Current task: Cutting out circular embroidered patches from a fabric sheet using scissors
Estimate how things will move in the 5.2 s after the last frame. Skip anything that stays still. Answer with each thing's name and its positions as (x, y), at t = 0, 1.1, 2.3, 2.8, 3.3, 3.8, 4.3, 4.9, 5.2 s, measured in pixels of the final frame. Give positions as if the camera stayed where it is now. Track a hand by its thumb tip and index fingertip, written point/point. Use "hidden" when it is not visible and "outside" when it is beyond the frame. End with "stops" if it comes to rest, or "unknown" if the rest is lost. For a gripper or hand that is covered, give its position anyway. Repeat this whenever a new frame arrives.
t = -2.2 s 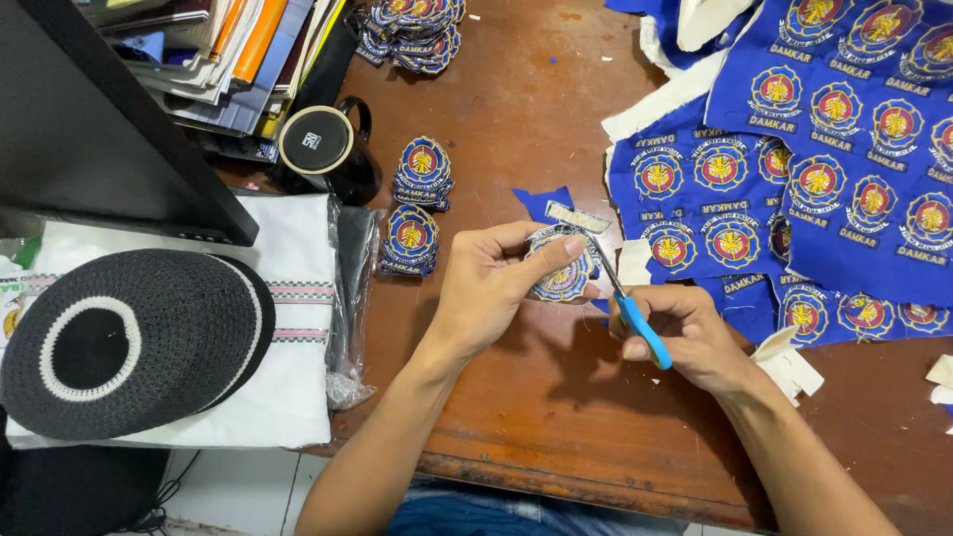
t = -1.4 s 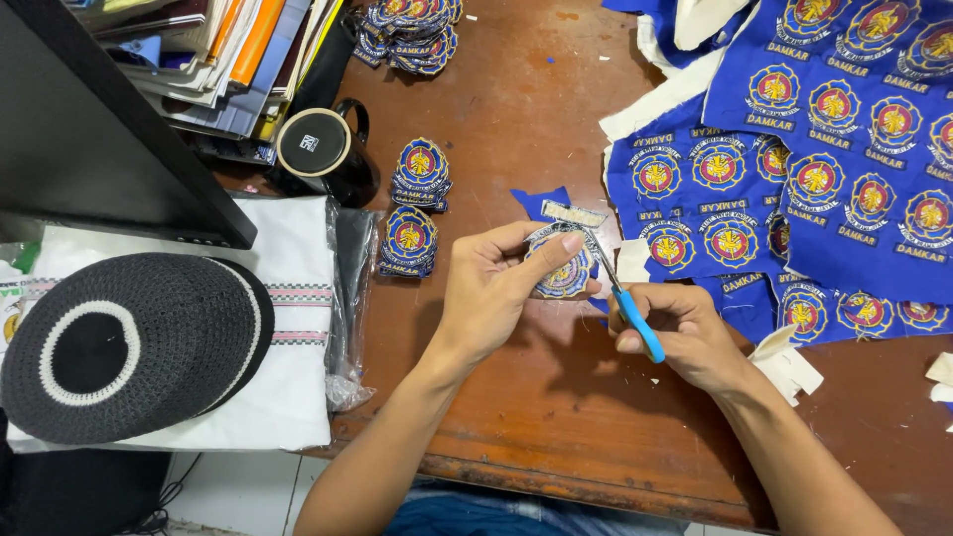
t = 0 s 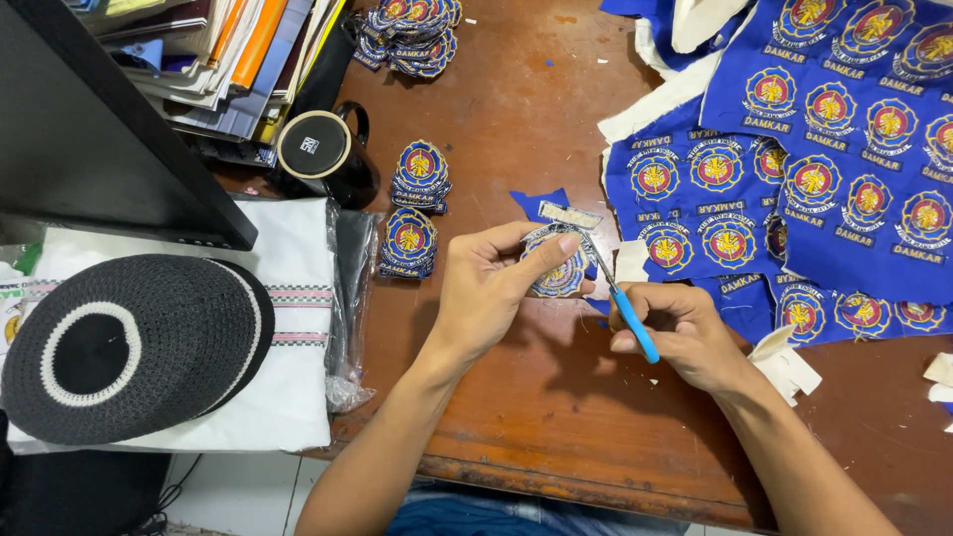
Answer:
blue-handled scissors: (616, 293) (618, 294) (621, 304) (617, 309) (616, 309) (615, 309) (610, 314) (674, 256) (681, 255)
round embroidered patch with name tab: (558, 258) (560, 258) (542, 259) (538, 265) (538, 266) (536, 265) (534, 263) (597, 292) (606, 299)
left hand: (593, 241)/(586, 239) (596, 244)/(590, 241) (564, 242)/(566, 238) (572, 248)/(565, 253) (570, 245)/(565, 255) (573, 246)/(569, 257) (568, 241)/(565, 251) (623, 275)/(614, 257) (630, 280)/(619, 265)
right hand: (606, 340)/(643, 345) (606, 342)/(642, 347) (616, 361)/(656, 358) (615, 363)/(658, 363) (613, 364)/(654, 364) (614, 362)/(657, 362) (608, 372)/(650, 367) (631, 284)/(667, 299) (637, 281)/(675, 299)

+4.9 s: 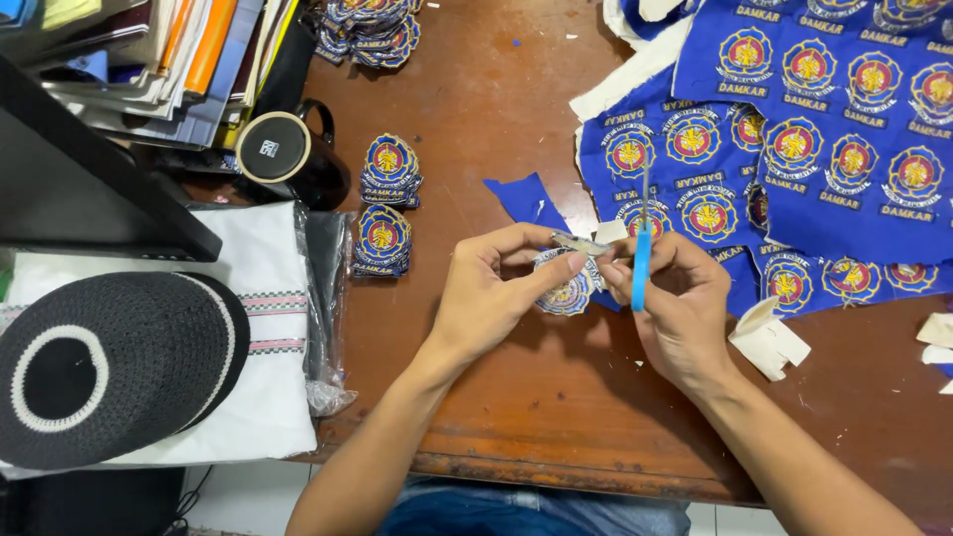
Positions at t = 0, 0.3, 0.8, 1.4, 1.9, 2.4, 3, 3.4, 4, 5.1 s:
blue-handled scissors: (643, 238) (650, 236) (642, 240) (649, 237) (628, 251) (595, 295) (596, 311) (602, 325) (599, 325) (595, 319)
round embroidered patch with name tab: (566, 280) (575, 286) (576, 290) (567, 283) (536, 265) (521, 262) (514, 284) (510, 295) (501, 301) (514, 285)
left hand: (588, 262)/(579, 244) (596, 267)/(586, 252) (597, 273)/(590, 266) (589, 263)/(577, 255) (555, 241)/(543, 236) (532, 241)/(520, 231) (530, 257)/(515, 258) (528, 273)/(514, 276) (531, 289)/(518, 290) (528, 262)/(517, 261)
right hand: (602, 269)/(640, 282) (608, 266)/(648, 282) (599, 270)/(644, 294) (610, 262)/(649, 286) (604, 302)/(638, 310) (589, 354)/(632, 349) (595, 373)/(640, 360) (607, 385)/(645, 369) (607, 393)/(651, 369) (597, 388)/(638, 368)

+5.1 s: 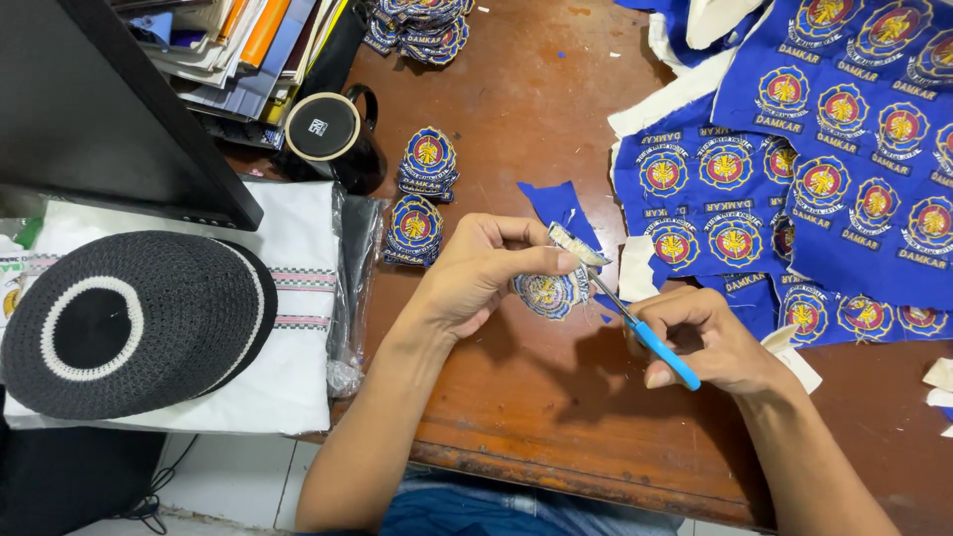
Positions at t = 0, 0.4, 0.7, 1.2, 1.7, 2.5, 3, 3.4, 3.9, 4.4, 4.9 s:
blue-handled scissors: (633, 322) (625, 307) (625, 305) (624, 304) (636, 305) (687, 240) (680, 246) (680, 247) (674, 250) (667, 256) (663, 259)
round embroidered patch with name tab: (552, 281) (559, 266) (560, 264) (559, 262) (554, 255) (617, 292) (615, 294) (616, 287) (594, 271) (556, 257) (551, 256)
left hand: (570, 260)/(557, 259) (573, 244)/(557, 236) (575, 243)/(559, 235) (577, 242)/(561, 233) (574, 233)/(561, 226) (644, 282)/(631, 254) (633, 265)/(627, 249) (596, 217)/(609, 237) (614, 250)/(615, 226) (593, 250)/(591, 237) (586, 258)/(556, 257)
right hand: (633, 387)/(670, 373) (615, 368)/(654, 361) (609, 364)/(648, 361) (609, 359)/(654, 357) (621, 361)/(665, 359) (655, 271)/(691, 296) (646, 276)/(684, 301) (648, 277)/(682, 302) (643, 287)/(675, 303) (650, 295)/(667, 282) (636, 308)/(684, 296)

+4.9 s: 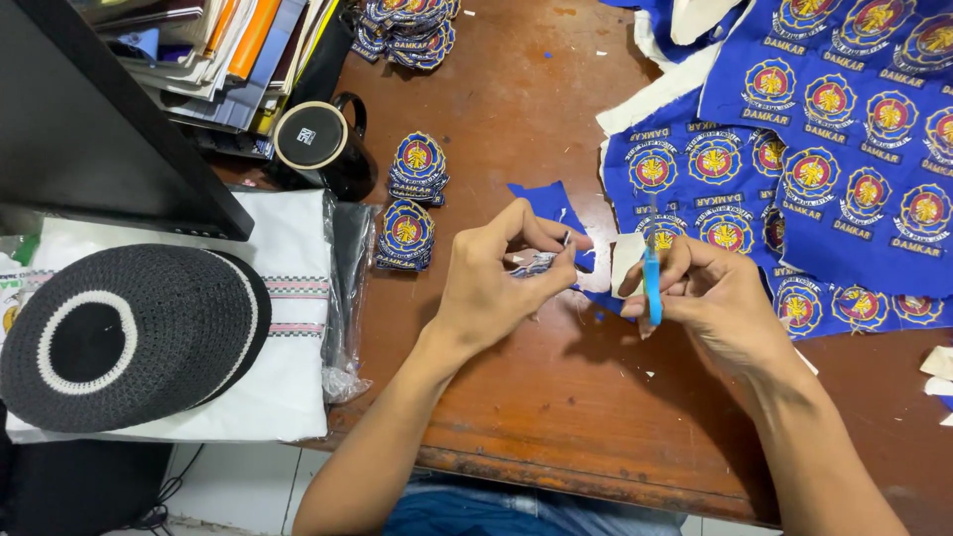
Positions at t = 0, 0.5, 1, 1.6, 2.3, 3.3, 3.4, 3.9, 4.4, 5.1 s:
blue-handled scissors: (651, 259) (647, 253) (629, 267) (611, 276) stops
round embroidered patch with name tab: (536, 261) (540, 260) (515, 234) (518, 214) stops
left hand: (571, 261)/(541, 261) (578, 257)/(579, 247) (568, 243)/(559, 230) (568, 241)/(549, 258) (570, 237)/(548, 261) (569, 236)/(549, 256) (570, 238)/(550, 256) (579, 233)/(561, 252) (571, 227)/(559, 233) (573, 227)/(555, 245)
right hand: (625, 309)/(672, 296) (630, 298)/(642, 289) (609, 311)/(631, 299) (617, 308)/(638, 300) (610, 303)/(638, 303) (616, 300)/(639, 303) (613, 302)/(638, 303) (616, 299)/(642, 304) (606, 306)/(634, 305) (617, 297)/(642, 297)

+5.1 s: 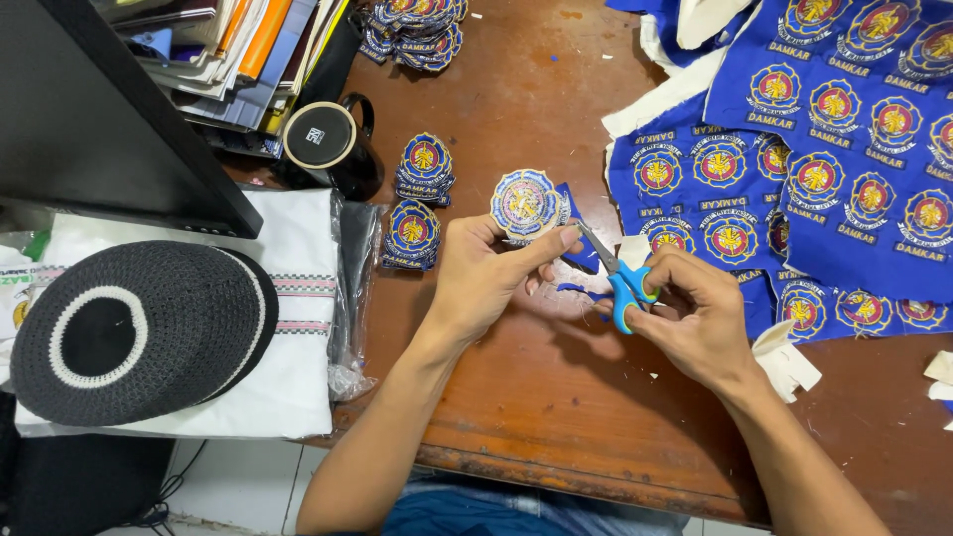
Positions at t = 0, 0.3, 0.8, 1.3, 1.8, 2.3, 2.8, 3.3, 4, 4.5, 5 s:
blue-handled scissors: (618, 271) (620, 270) (618, 273) (617, 271) (628, 266) (626, 285) (624, 287) (623, 285) (627, 282) (631, 257) (629, 267)
round embroidered patch with name tab: (527, 207) (528, 206) (528, 208) (530, 208) (528, 205) (538, 203) (541, 205) (539, 205) (539, 201) (518, 189) (525, 199)
left hand: (583, 227)/(565, 245) (582, 229)/(568, 238) (577, 231)/(561, 247) (575, 236)/(557, 248) (575, 229)/(560, 238) (578, 233)/(567, 242) (584, 237)/(570, 247) (586, 233)/(569, 246) (584, 232)/(569, 243) (552, 204)/(558, 219) (561, 221)/(555, 223)
right hand: (624, 297)/(649, 297) (622, 294)/(651, 298) (622, 302)/(647, 305) (619, 301)/(648, 307) (619, 298)/(641, 305) (618, 337)/(645, 335) (616, 340)/(648, 337) (611, 334)/(648, 339) (616, 330)/(650, 333) (605, 306)/(627, 317) (600, 308)/(621, 302)

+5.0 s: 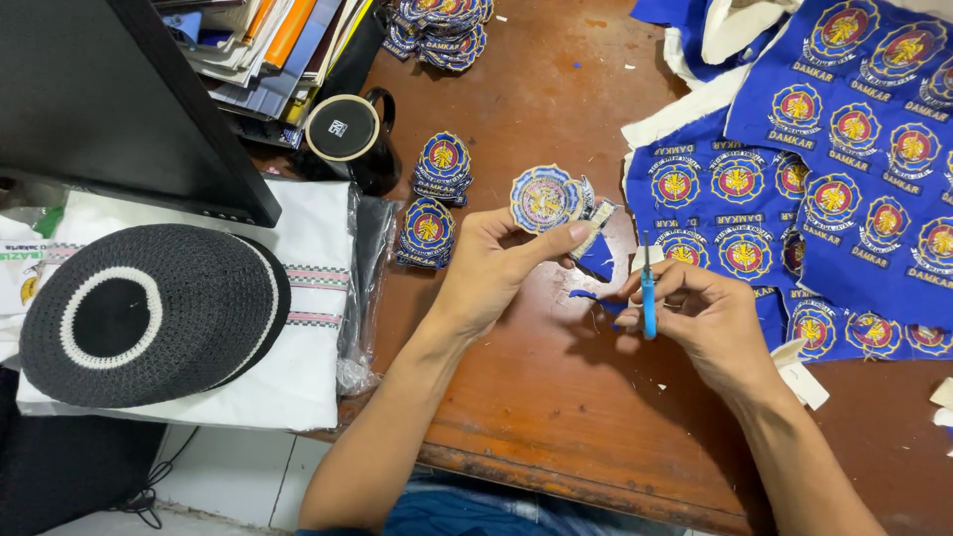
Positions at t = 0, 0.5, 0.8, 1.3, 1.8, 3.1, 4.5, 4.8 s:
blue-handled scissors: (648, 277) (639, 287) (629, 302) (656, 279) (686, 262) (659, 265) (647, 305) (647, 300)
round embroidered patch with name tab: (549, 203) (543, 231) (546, 238) (568, 250) (613, 292) (639, 306) (615, 293) (611, 289)
left hand: (586, 227)/(578, 228) (598, 245)/(581, 209) (595, 238)/(580, 214) (612, 257)/(598, 227) (643, 285)/(634, 260) (655, 286)/(666, 282) (601, 248)/(597, 242) (599, 245)/(597, 242)
right hand: (616, 316)/(637, 311) (609, 335)/(626, 333) (606, 351)/(622, 351) (628, 318)/(652, 323) (660, 290)/(697, 303) (656, 309)/(678, 309) (652, 349)/(660, 372) (669, 326)/(658, 375)

